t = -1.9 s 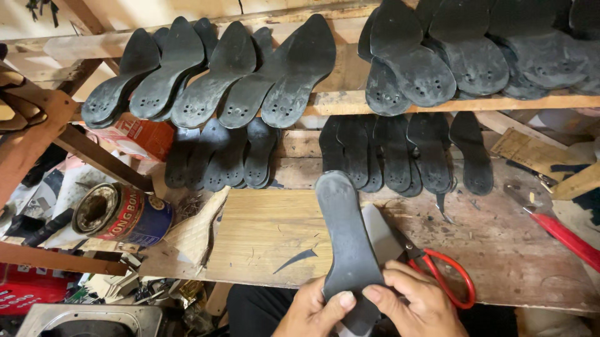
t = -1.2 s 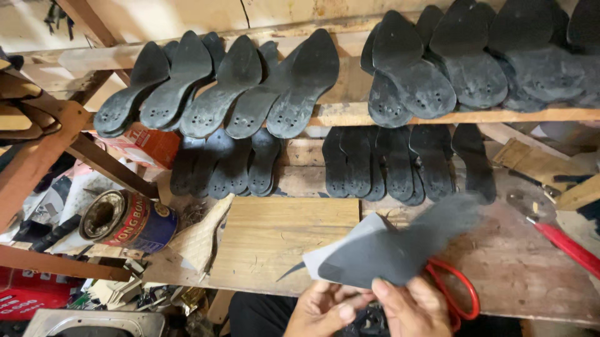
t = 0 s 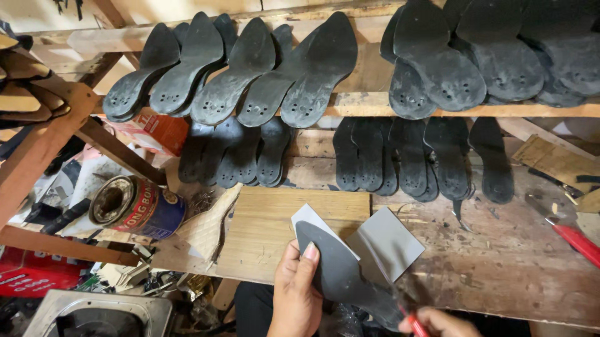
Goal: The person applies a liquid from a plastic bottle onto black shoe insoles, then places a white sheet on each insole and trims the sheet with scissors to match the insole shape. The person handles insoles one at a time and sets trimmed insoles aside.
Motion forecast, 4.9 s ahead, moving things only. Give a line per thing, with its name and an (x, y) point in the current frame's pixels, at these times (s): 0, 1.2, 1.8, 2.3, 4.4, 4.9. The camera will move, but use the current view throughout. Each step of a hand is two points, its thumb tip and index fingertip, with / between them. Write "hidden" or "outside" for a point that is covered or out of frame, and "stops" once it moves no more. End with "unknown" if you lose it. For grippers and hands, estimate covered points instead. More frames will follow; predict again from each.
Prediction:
black insole with white toe piece: (342, 273) (353, 288) (354, 290) (361, 297) (336, 322) (340, 330)
red-handled scissors: hidden (398, 305) (396, 305) (395, 305) (401, 326) (394, 333)
left hand: (310, 249)/(318, 242) (336, 254)/(339, 247) (346, 266)/(351, 260) (353, 279)/(359, 264) (338, 326)/(345, 260) outside/(355, 266)

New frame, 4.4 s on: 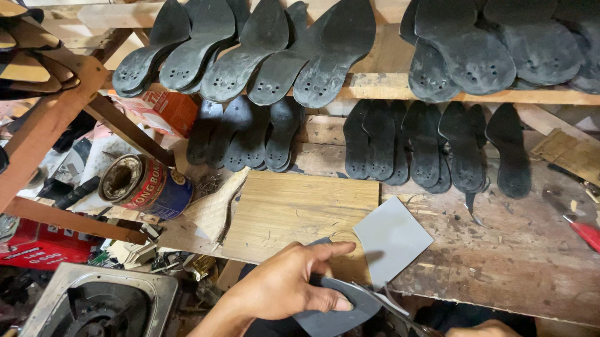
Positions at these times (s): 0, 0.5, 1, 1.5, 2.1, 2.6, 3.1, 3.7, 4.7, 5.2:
black insole with white toe piece: (339, 307) (344, 315) (348, 319) (315, 288) (347, 262) (345, 238) (353, 239) (357, 253) (232, 169) (223, 212)
red-handled scissors: (403, 316) (395, 322) (388, 328) (408, 291) (392, 279) (422, 225) (431, 228) stops
left hand: (342, 310)/(351, 246) (340, 325)/(361, 253) outside/(363, 261) (317, 255)/(348, 244) (319, 242)/(330, 254) (319, 211)/(326, 231) (331, 212)/(340, 229) (339, 217)/(342, 237) (281, 185)/(277, 171) unknown

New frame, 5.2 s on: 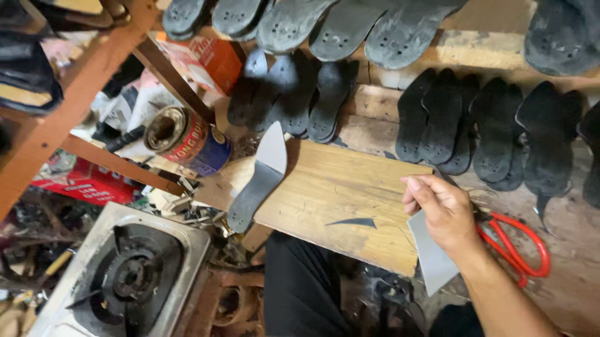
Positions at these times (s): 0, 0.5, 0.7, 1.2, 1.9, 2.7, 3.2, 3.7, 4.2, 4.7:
white sheet: (433, 255) (433, 255) (433, 255) (433, 255) (433, 255) (448, 265) (467, 170) (482, 186) (442, 205) (426, 210)
black insole: (331, 101) (331, 101) (331, 101) (335, 88) (348, 136) (360, 162) (344, 198) (357, 217) (366, 249) (375, 256)
right hand: (414, 185)/(403, 185) (410, 185)/(403, 187) (410, 187)/(401, 186) (407, 182)/(399, 184) (430, 211)/(436, 204) (451, 242)/(422, 211) (508, 193)/(501, 165) (503, 207)/(514, 174) (460, 214)/(461, 188) (444, 215)/(446, 191)

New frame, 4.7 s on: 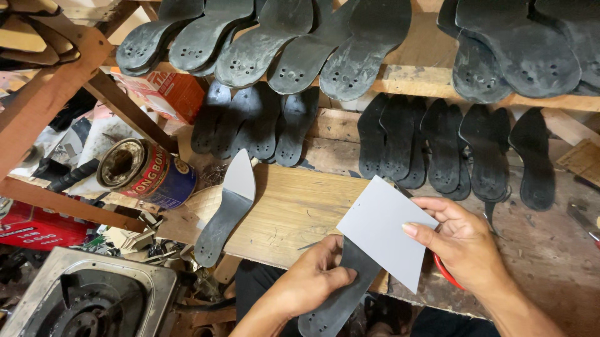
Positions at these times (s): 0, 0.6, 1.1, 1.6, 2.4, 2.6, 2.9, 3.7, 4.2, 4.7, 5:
white sheet: (388, 229) (388, 229) (386, 232) (388, 234) (389, 234) (389, 230) (392, 245) (380, 237) (382, 264) (405, 262) (377, 270)
black insole: (349, 276) (350, 279) (353, 282) (351, 284) (352, 285) (355, 285) (368, 295) (366, 300) (365, 311) (372, 265) (357, 238)
left hand: (354, 275)/(359, 248) (356, 276)/(359, 253) (357, 250)/(359, 254) (356, 253)/(357, 255) (357, 252)/(361, 257) (357, 252)/(367, 248) (366, 259)/(370, 257) (366, 262)/(371, 256) (360, 269)/(363, 283) (367, 286)/(350, 264) (358, 269)/(375, 257)
right hand: (409, 228)/(408, 205) (408, 229)/(408, 205) (405, 232)/(405, 208) (407, 233)/(408, 208) (407, 235)/(409, 209) (397, 247)/(400, 219) (391, 268)/(386, 245) (390, 280)/(382, 267) (391, 285)/(377, 263) (416, 267)/(417, 255) (392, 296)/(381, 279)

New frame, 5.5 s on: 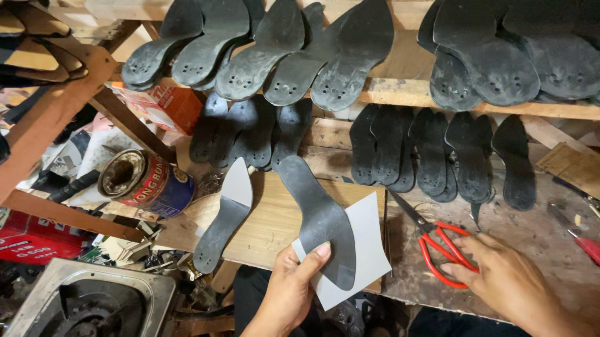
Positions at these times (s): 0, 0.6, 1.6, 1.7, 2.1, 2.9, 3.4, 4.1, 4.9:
red-handled scissors: (433, 236) (423, 276) (390, 294) (390, 293) (390, 292) (389, 283) (393, 283) (410, 283) (476, 211)
white sheet: (358, 245) (355, 204) (363, 212) (364, 212) (376, 220) (387, 218) (398, 229) (385, 213) (385, 213)
black insole: (319, 220) (308, 195) (320, 203) (321, 203) (329, 210) (335, 213) (340, 220) (339, 221) (390, 262)
left hand: (326, 249)/(335, 237) (320, 221)/(321, 199) (332, 227)/(332, 206) (332, 227)/(332, 206) (339, 234)/(340, 214) (344, 243)/(346, 223) (349, 253)/(352, 230) (344, 255)/(349, 233) (356, 303)/(354, 309)
right hand: (444, 265)/(461, 242) (439, 323)/(424, 292) (393, 326)/(386, 309) (395, 328)/(387, 310) (396, 327)/(390, 315) (395, 315)/(384, 306) (401, 311)/(393, 306) (405, 307)/(404, 302) (436, 234)/(430, 214)

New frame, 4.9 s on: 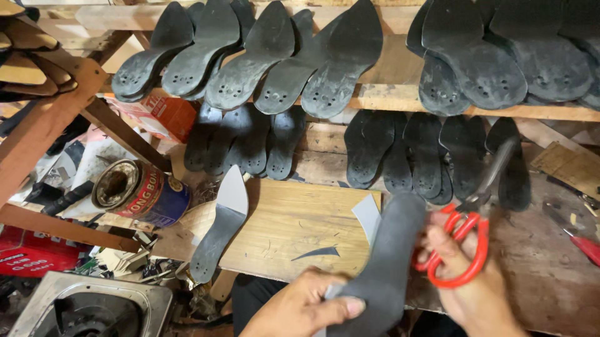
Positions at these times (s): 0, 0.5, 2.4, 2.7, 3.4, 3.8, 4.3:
red-handled scissors: (471, 213) (518, 259) (398, 305) (397, 303) (394, 299) (392, 297) (391, 291)
black insole: (386, 267) (393, 272) (353, 280) (351, 280) (358, 286) (361, 292) (360, 295)
left hand: (353, 309)/(351, 316) (321, 275)/(336, 239) (352, 260)/(352, 242) (350, 263)/(351, 244) (358, 264)/(364, 247) (362, 272)/(371, 259) (364, 283)/(372, 271)
right hand: (432, 237)/(426, 217) (460, 258)/(477, 246) outside/(401, 332) unknown

